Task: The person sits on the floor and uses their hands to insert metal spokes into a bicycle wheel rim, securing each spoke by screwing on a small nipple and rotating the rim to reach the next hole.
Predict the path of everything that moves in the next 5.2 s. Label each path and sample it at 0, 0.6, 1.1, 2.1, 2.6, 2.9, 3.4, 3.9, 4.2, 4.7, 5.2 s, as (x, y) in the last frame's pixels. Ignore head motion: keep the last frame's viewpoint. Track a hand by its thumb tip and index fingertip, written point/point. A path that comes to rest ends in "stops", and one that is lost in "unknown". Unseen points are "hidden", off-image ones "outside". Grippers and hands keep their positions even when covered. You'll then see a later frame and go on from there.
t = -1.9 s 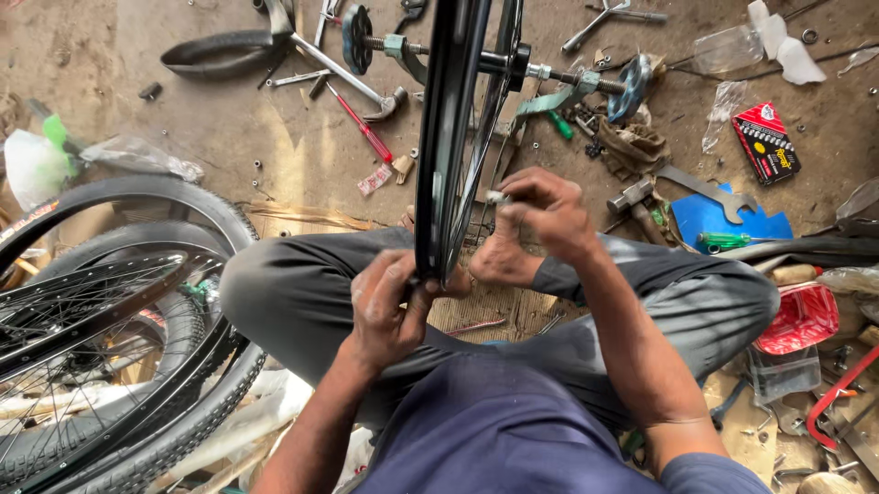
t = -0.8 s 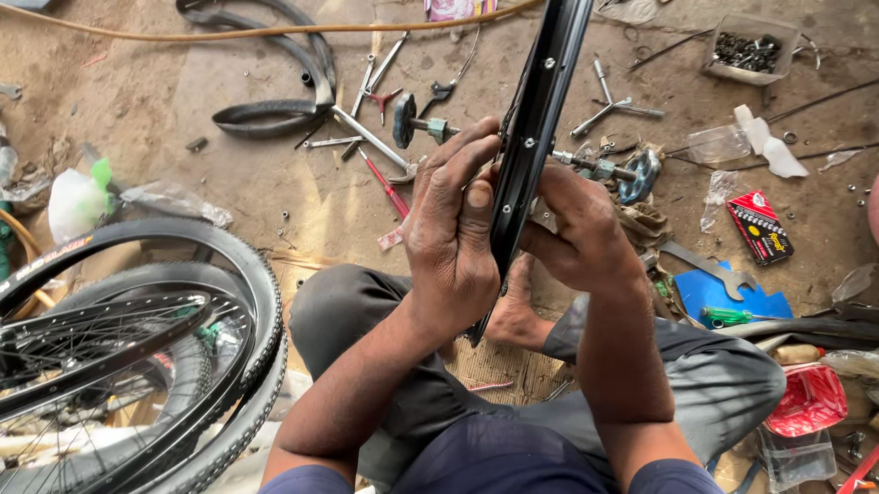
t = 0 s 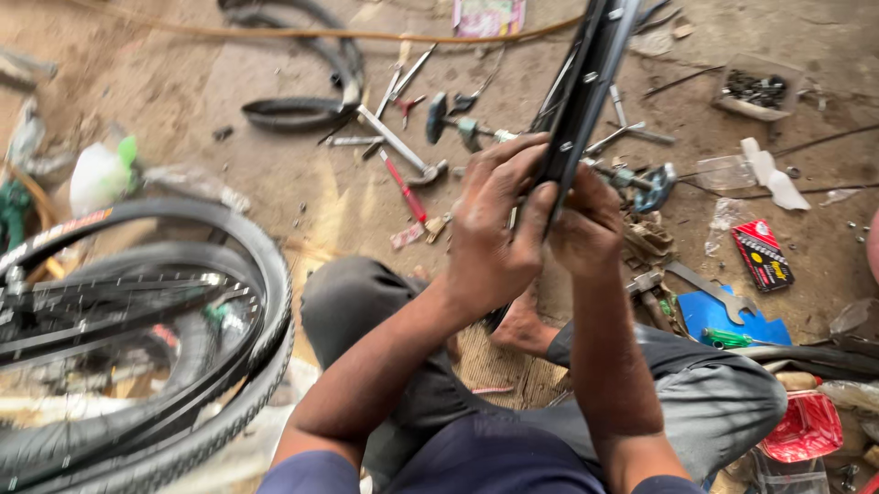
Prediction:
black spoked bicycle wheel rim: (570, 137) (564, 145) (565, 140) (584, 114) (592, 109) (578, 122) (573, 133) (584, 135) (576, 131) (574, 146) (574, 134)
small round silver spoke wrench: hidden hidden hidden (568, 94) (580, 82) (620, 103) hidden hidden hidden (525, 193) hidden
left hand: (546, 186)/(544, 149) (529, 209)/(521, 163) (533, 219)/(535, 185) (541, 219)/(541, 182) (547, 219)/(543, 180) (534, 209)/(532, 173) (546, 204)/(541, 160) (552, 208)/(549, 156) (543, 212)/(539, 165) (515, 208)/(523, 168) (521, 232)/(528, 196)
right hand: (554, 208)/(570, 164) (564, 159)/(572, 150) (589, 120)/(582, 104) (603, 99)/(595, 77) (609, 51)/(589, 36) (612, 100)/(615, 91) (551, 202)/(549, 189) (543, 204)/(563, 188) (527, 210)/(543, 207) (519, 191)/(538, 165) (574, 136)/(582, 128)

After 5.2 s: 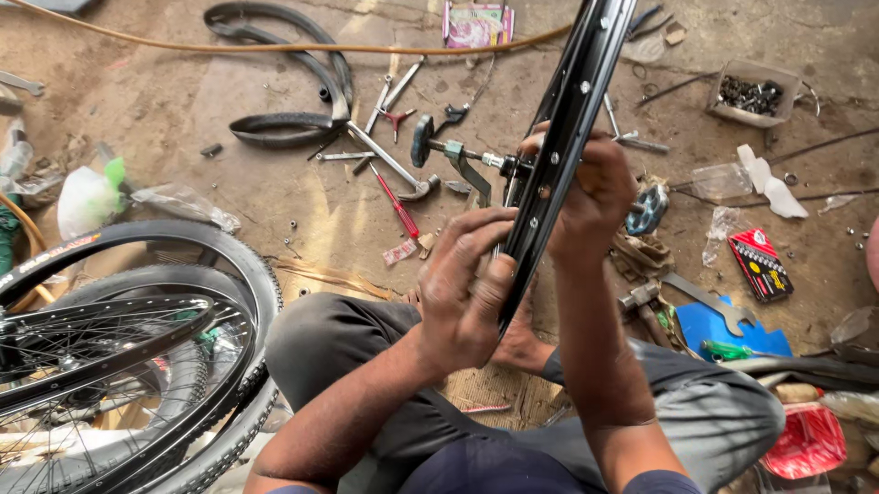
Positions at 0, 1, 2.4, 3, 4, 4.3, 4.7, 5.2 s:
black spoked bicycle wheel rim: (552, 158) (545, 164) (542, 231) (559, 221) (538, 167) (556, 151) stops
left hand: (501, 258)/(508, 221) (518, 247)/(516, 208) (512, 245)/(511, 211) (518, 249)/(514, 214) (514, 147)/(509, 129) (450, 267)/(462, 289) (454, 271)/(445, 256) (448, 326)/(454, 299)
right hand: (554, 159)/(561, 150) (536, 267)/(523, 237) (516, 243)/(525, 235) (500, 284)/(506, 223) (592, 234)/(588, 220) (521, 267)/(520, 260) (516, 256)/(516, 252) (515, 252)/(514, 248)

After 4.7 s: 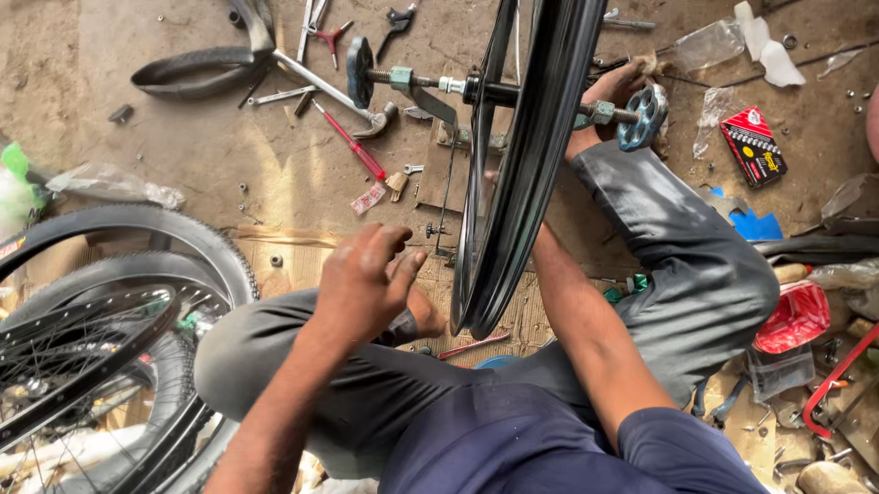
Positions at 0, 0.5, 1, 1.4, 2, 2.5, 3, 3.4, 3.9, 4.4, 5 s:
left hand: (418, 257)/(404, 238) (423, 308)/(425, 279) (435, 311)/(440, 282) (440, 321)/(446, 287) (440, 320)/(446, 288) (438, 323)/(446, 287) (439, 316)/(445, 289) stops

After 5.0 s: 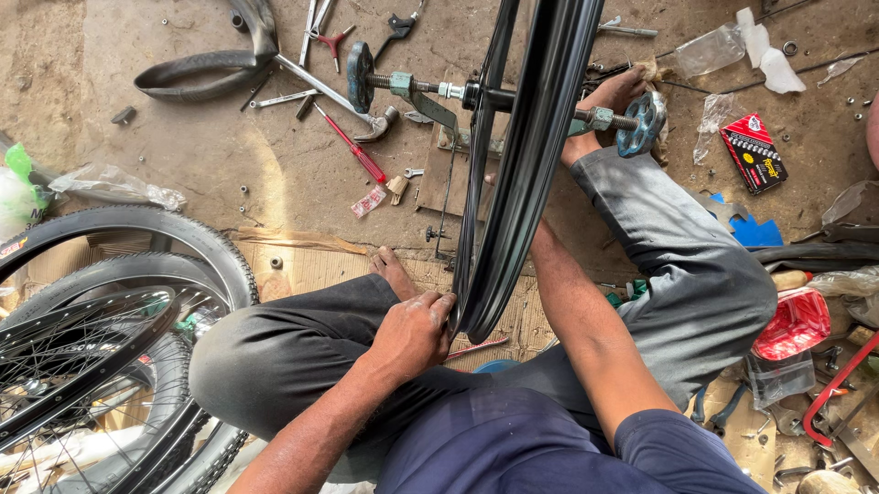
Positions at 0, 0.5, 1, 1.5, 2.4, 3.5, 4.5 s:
black spoked bicycle wheel rim: (533, 117) (533, 117) (533, 117) (533, 117) (527, 118) (515, 119) (489, 118)
left hand: (444, 324)/(449, 295) (444, 323)/(450, 296) (446, 321)/(450, 295) (445, 323)/(451, 297) (473, 333)/(466, 305) (459, 343)/(455, 325) (454, 333)/(441, 309)
right hand: (498, 184)/(495, 190) (498, 183)/(494, 190) (499, 179)/(495, 187) (499, 178)/(495, 187) (501, 167)/(495, 179) (509, 162)/(500, 175) (505, 193)/(504, 188)

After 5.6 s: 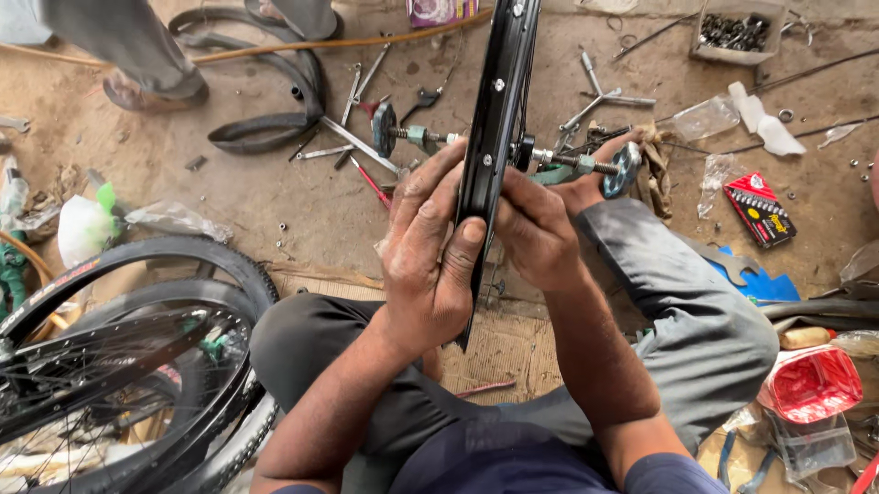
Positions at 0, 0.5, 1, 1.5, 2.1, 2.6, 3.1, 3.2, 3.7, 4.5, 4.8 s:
black spoked bicycle wheel rim: (492, 137) (502, 142) (501, 149) (495, 143) (494, 147) (504, 151) (497, 154) (498, 151) (488, 149) (490, 154) (491, 158)
left hand: (473, 215)/(466, 160) (482, 220)/(476, 167) (480, 241)/(468, 183) (471, 233)/(466, 181) (470, 238)/(460, 188) (478, 247)/(467, 201) (473, 250)/(454, 194) (471, 261)/(459, 205) (463, 245)/(459, 192) stops
right hand: (489, 207)/(474, 186) (464, 206)/(499, 216) (517, 161)/(532, 150) (494, 207)/(496, 169) (495, 221)/(480, 164) (477, 229)/(480, 174) (459, 155)/(505, 165) (478, 150)/(508, 145) (476, 222)/(479, 208) (454, 230)/(485, 238) (470, 234)/(484, 220)

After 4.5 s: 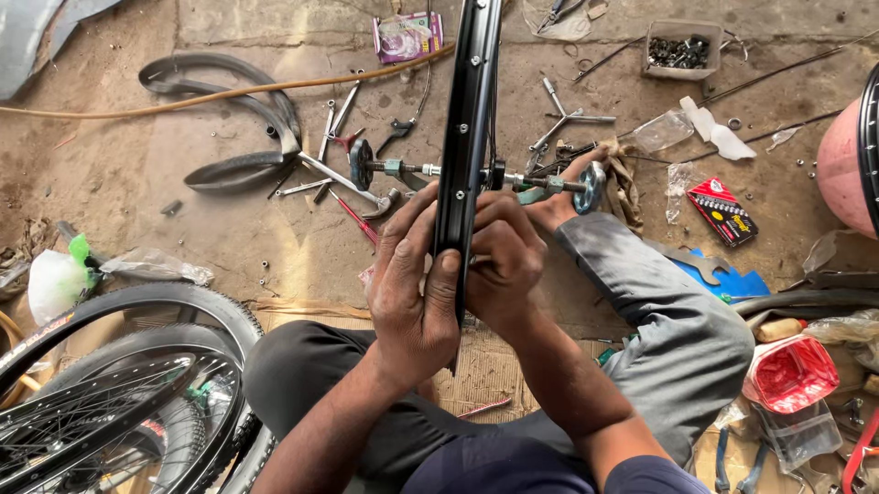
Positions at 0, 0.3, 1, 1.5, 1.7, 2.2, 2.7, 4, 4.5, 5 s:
small round silver spoke wrench: hidden hidden hidden hidden hidden hidden hidden hidden (499, 291) (532, 285)
left hand: (451, 247)/(440, 197) (448, 248)/(440, 200) (446, 259)/(438, 211) (447, 250)/(438, 202) (443, 251)/(434, 203) (434, 239)/(420, 200) (445, 244)/(432, 211) (448, 247)/(434, 223) (448, 255)/(436, 233) (489, 55)/(464, 14)
right hand: (435, 238)/(465, 243) (451, 242)/(463, 228) (431, 248)/(468, 255) (481, 271)/(461, 245) (486, 260)/(448, 236) (428, 260)/(443, 233) (451, 262)/(453, 198) (471, 240)/(462, 221) (464, 288)/(475, 274) (536, 282)/(523, 266)

